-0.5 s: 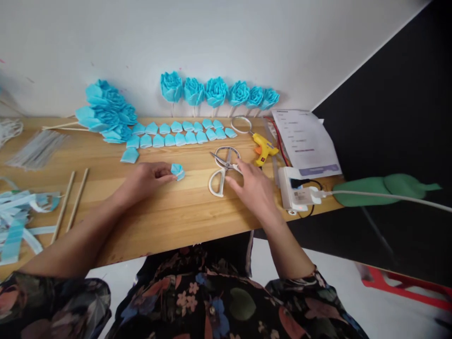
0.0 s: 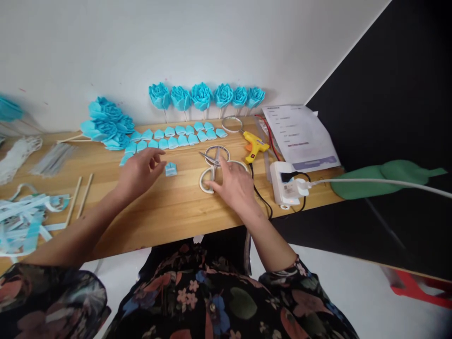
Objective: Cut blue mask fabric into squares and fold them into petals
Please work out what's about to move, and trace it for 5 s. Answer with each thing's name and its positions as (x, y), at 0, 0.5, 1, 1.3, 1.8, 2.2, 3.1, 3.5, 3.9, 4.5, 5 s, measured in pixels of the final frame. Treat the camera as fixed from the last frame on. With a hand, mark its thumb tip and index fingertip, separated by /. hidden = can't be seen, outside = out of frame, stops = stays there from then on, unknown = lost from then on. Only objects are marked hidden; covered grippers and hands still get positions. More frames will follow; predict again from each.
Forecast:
white-handled scissors: (215, 167) (229, 165) (261, 152) (234, 146) (200, 145) (183, 135) (150, 170) (153, 169) (159, 164) (153, 180) (156, 167)
thin white tape roll with printed core: (217, 156) (217, 156) (216, 148) (198, 152) (172, 158) (173, 154) (153, 148) (161, 150) (166, 152) (158, 147) (150, 147)
left hand: (167, 164)/(167, 158) (203, 170)/(206, 173) (212, 161)/(212, 162) (188, 157)/(184, 167) (159, 167)/(166, 178) (163, 159)/(164, 171) (130, 146)/(154, 163) (147, 160)/(164, 168) (158, 166)/(168, 169) (154, 155)/(161, 164) (133, 145)/(150, 164)
right hand: (210, 181)/(219, 159) (233, 173)/(231, 153) (258, 156)/(244, 146) (234, 153)/(225, 145) (196, 157)/(199, 140) (179, 150)/(183, 133) (174, 176)/(163, 181) (176, 174)/(162, 180) (180, 166)/(165, 176) (170, 187)/(161, 189) (178, 172)/(167, 179)

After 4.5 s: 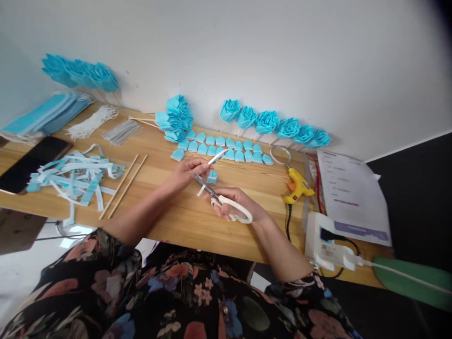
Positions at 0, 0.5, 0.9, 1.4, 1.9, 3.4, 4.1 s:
white-handled scissors: (218, 198) (227, 188) (225, 189) (226, 188) (230, 185) (226, 188) (229, 185)
thin white tape roll with printed core: (216, 158) (211, 156) (219, 163) (222, 167) (224, 163) (222, 165) (221, 162)
left hand: (212, 165)/(211, 173) (200, 152)/(202, 169) (205, 163)/(210, 178) (213, 177)/(216, 183) (209, 175)/(217, 178) (209, 168)/(211, 184) (212, 169)/(211, 179)
right hand: (224, 207)/(206, 199) (235, 195)/(215, 191) (235, 196)/(213, 193) (236, 194)/(214, 192) (239, 190)/(215, 187) (236, 194)/(213, 191) (237, 188)/(214, 187)

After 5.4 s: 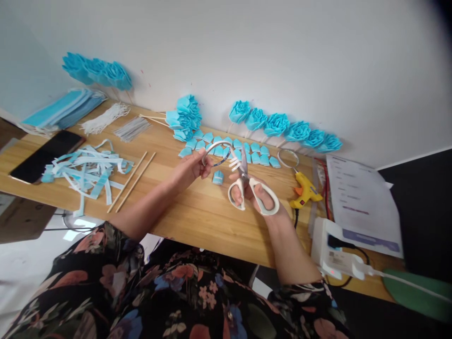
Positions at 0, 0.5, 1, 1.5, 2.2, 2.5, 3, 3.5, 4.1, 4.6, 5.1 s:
folded blue fabric petal: (218, 178) (218, 178) (218, 178) (218, 178) (218, 178) (218, 178) (218, 178) (223, 173) (226, 172) stops
white-handled scissors: (246, 180) (314, 169) (333, 209) (267, 210) (267, 196) stops
thin white tape roll with printed core: (218, 153) (241, 182) (269, 186) (271, 190) stops
left hand: (207, 148)/(212, 165) (233, 188)/(232, 190) (266, 197)/(278, 193) (251, 214)/(242, 213) (246, 193)/(245, 197) (225, 163)/(228, 164) (215, 161)/(219, 160) (225, 168)/(225, 171) (226, 172)/(220, 177) (227, 173)/(221, 179) (228, 174)/(223, 182)
right hand: (256, 185)/(231, 178) (319, 160)/(294, 152) (330, 200)/(295, 181) (270, 215)/(253, 208) (283, 211)/(283, 200) (287, 212)/(286, 202) (222, 168)/(220, 169) (230, 168)/(228, 170) (272, 182)/(268, 183) (263, 183)/(259, 183) (273, 180)/(270, 181)

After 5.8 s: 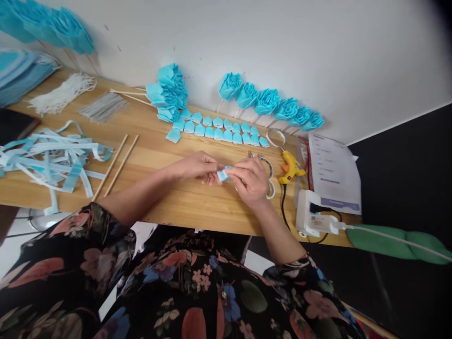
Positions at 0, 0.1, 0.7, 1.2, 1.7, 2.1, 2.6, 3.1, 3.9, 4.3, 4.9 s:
folded blue fabric petal: (223, 174) (223, 175) (222, 176) (221, 174) (222, 171) (223, 163) (228, 154) (229, 154) (229, 159) (226, 155) (228, 160)
left hand: (230, 170)/(221, 181) (231, 170)/(222, 181) (230, 170)/(222, 183) (228, 167)/(222, 180) (225, 167)/(222, 176) (225, 159)/(219, 170) (223, 156)/(218, 166) (227, 162)/(221, 164) (227, 158)/(221, 162) (223, 154)/(217, 159) (225, 158)/(220, 165)
right hand: (229, 173)/(225, 172) (228, 173)/(224, 172) (227, 177)/(220, 175) (225, 178)/(219, 177) (227, 175)/(219, 174) (230, 164)/(231, 148) (226, 162)/(229, 145) (226, 162)/(231, 142) (223, 167)/(228, 143) (270, 160)/(266, 155) (256, 158)/(253, 160)

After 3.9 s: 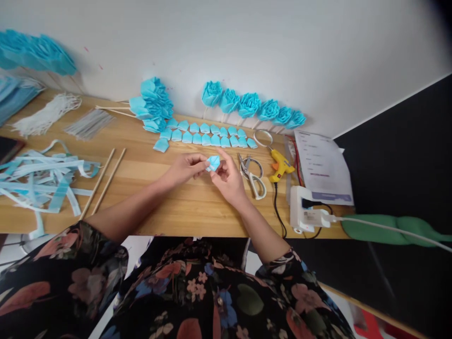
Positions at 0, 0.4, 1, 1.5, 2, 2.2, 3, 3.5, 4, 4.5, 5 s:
folded blue fabric petal: (213, 164) (210, 160) (212, 164) (212, 167) (213, 168) (212, 168) (214, 178) stops
left hand: (213, 163)/(208, 167) (210, 160)/(205, 165) (212, 164)/(209, 170) (213, 164)/(208, 171) (214, 165)/(209, 172) (214, 165)/(209, 172) (215, 173)/(211, 183) stops
right hand: (211, 172)/(213, 148) (257, 161)/(253, 156) (245, 160)/(242, 162) (249, 158)/(245, 158) (248, 159)/(246, 161) (252, 157)/(249, 159) (223, 176)/(219, 174) (226, 176)/(222, 176) (224, 177)/(220, 176) (222, 178)/(217, 176) (223, 177)/(217, 175)

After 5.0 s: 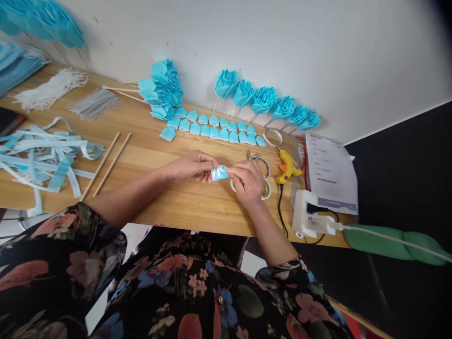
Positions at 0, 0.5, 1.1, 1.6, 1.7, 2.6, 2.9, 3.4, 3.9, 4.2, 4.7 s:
folded blue fabric petal: (220, 173) (219, 172) (217, 171) (217, 171) (216, 172) (219, 163) (222, 169) (227, 167) (222, 158) stops
left hand: (221, 168)/(216, 177) (222, 166)/(216, 176) (224, 168)/(216, 176) (219, 168)/(214, 176) (219, 169)/(213, 178) (220, 159)/(220, 169) (224, 166)/(222, 175) (224, 167)/(219, 176) (223, 157)/(219, 167) stops
right hand: (230, 172)/(224, 170) (230, 173)/(224, 171) (227, 173)/(220, 172) (232, 172)/(226, 171) (229, 174)/(223, 175) (238, 167)/(234, 167) (232, 170)/(228, 170) (231, 168)/(229, 163) (235, 166)/(233, 168) (228, 166)/(227, 169) (227, 166)/(227, 170)

